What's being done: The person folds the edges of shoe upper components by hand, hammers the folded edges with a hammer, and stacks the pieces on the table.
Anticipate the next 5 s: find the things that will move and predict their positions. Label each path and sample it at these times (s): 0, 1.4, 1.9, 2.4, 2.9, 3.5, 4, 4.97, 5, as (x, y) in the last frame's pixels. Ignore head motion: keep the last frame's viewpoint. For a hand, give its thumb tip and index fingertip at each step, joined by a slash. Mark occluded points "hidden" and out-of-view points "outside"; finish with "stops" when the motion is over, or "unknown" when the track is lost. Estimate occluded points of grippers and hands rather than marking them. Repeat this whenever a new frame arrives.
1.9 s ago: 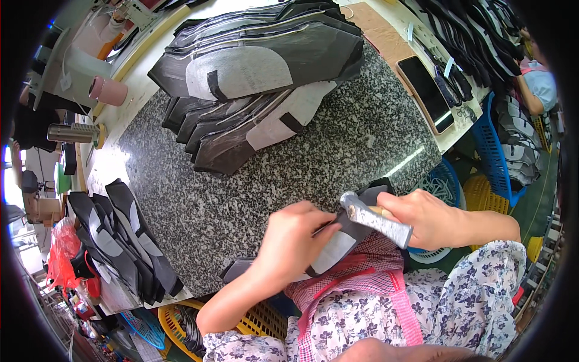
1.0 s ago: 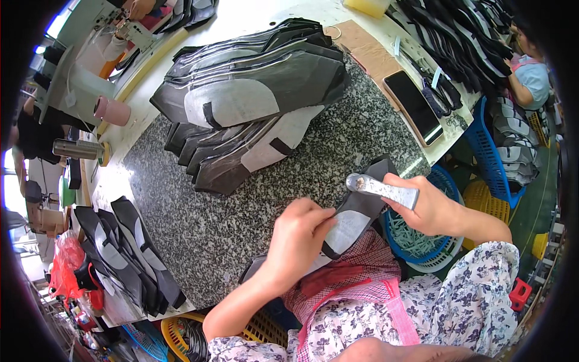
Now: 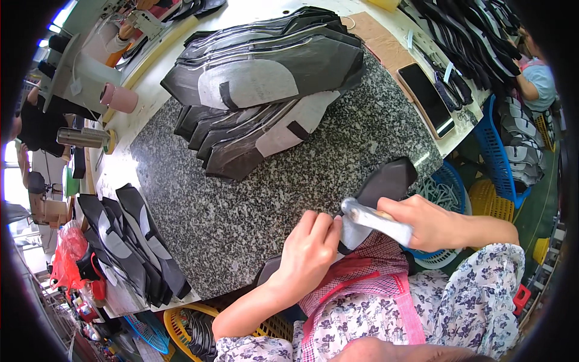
metal hammer with wooden handle: (378, 220) (383, 188) (372, 196) (368, 213) (374, 198) (362, 226) (359, 222) (360, 236) (362, 240)
black and grey shoe upper piece: (342, 237) (359, 198) (363, 195) (359, 205) (370, 189) stops
left hand: (329, 244)/(337, 218) (336, 215)/(336, 197) (330, 227)/(331, 218) (318, 257)/(322, 235) (321, 232)/(324, 216) (314, 240)/(316, 224) (315, 241)/(308, 237) (351, 261)/(350, 240) (351, 261)/(350, 240)
right hand: (388, 224)/(386, 214) (392, 194)/(380, 185) (383, 207)/(378, 198) (371, 225)/(376, 216) (378, 208)/(370, 196) (370, 230)/(367, 217) (365, 231)/(365, 221) (359, 238)/(356, 226) (359, 237)/(356, 225)

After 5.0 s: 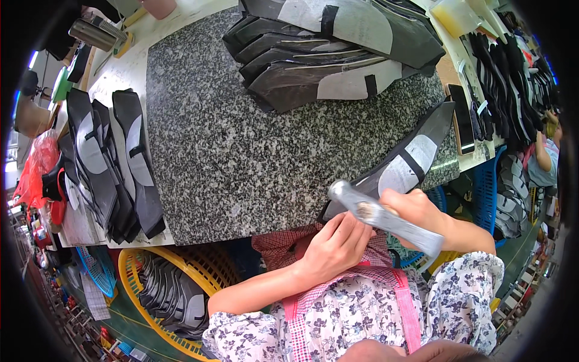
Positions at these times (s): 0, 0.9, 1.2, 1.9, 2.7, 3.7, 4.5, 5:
metal hammer with wooden handle: (384, 215) (484, 133) (479, 93) outside (441, 165) (427, 195) (434, 182) (419, 186)
black and grey shoe upper piece: (405, 165) (106, 138) (130, 156) stops
black and grey shoe upper piece: (342, 20) (342, 20) (342, 20) (342, 23) (342, 209) (346, 209) (343, 210) (338, 212)
left hand: (357, 237)/(365, 214) (134, 198)/(120, 182) (237, 105)/(237, 79) (379, 36)/(370, 20) (373, 196)/(377, 176) (381, 175)/(387, 166) (376, 185)/(381, 174) (370, 189)/(376, 181)
right hand: (382, 212)/(382, 200) (496, 133)/(474, 129) (480, 81)/(458, 94) (363, 14)/outside (441, 172)/(423, 168) (434, 203)/(430, 199) (436, 192)/(433, 186) (420, 195)/(418, 186)

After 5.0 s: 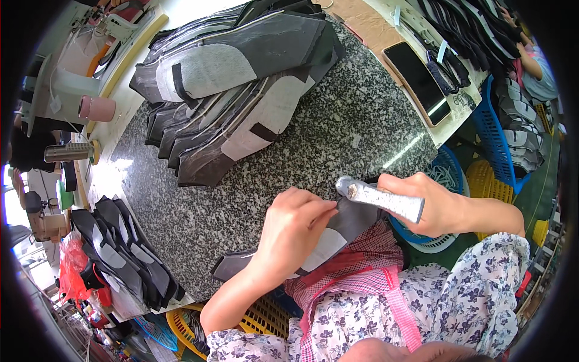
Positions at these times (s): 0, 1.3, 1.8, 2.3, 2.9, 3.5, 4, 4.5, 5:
metal hammer with wooden handle: (381, 197) (367, 218) (403, 173) (396, 179) (370, 199) (345, 235) (394, 171) (361, 209) (363, 205)
black and grey shoe upper piece: (303, 251) (307, 259) (321, 242) (337, 227) (336, 233) (329, 243) (343, 218) (361, 199) (351, 207)
left hand: (330, 217)/(332, 208) (310, 242)/(313, 232) (319, 220)/(326, 208) (324, 224)/(327, 206) (313, 237)/(316, 225) (297, 260)/(299, 245) (314, 244)/(318, 223) (316, 239)/(317, 216) (305, 241)/(307, 224)
right hand: (383, 208)/(381, 196) (372, 227)/(378, 215) (399, 198)/(388, 187) (391, 201)/(389, 187) (372, 218)/(371, 204) (351, 242)/(355, 229) (380, 199)/(363, 183) (379, 217)/(373, 203) (369, 225)/(363, 207)

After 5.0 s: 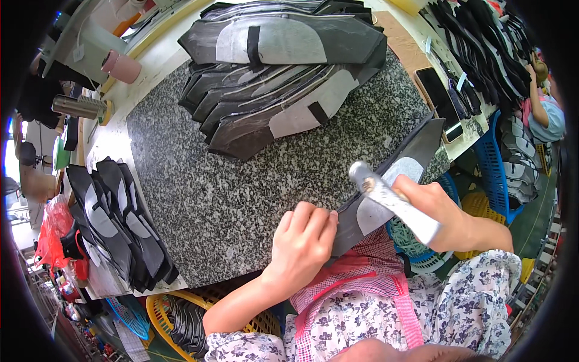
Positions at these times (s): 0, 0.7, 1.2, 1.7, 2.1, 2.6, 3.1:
metal hammer with wooden handle: (393, 197) (378, 223) (364, 224) (358, 231) (355, 221) (466, 143) (446, 159)
black and grey shoe upper piece: (388, 194) (383, 193) (380, 193) (379, 199) (385, 190) (69, 219) (89, 273)
left hand: (327, 230)/(333, 212) (324, 229)/(322, 219) (320, 236)/(317, 230) (321, 247)/(323, 231) (355, 249)/(353, 233) (146, 257)/(122, 246) (246, 329)/(242, 343)
right hand: (396, 217)/(391, 200) (374, 230)/(378, 220) (369, 237)/(373, 225) (360, 237)/(366, 225) (365, 233)/(365, 222) (482, 128)/(464, 114) (454, 139)/(441, 156)

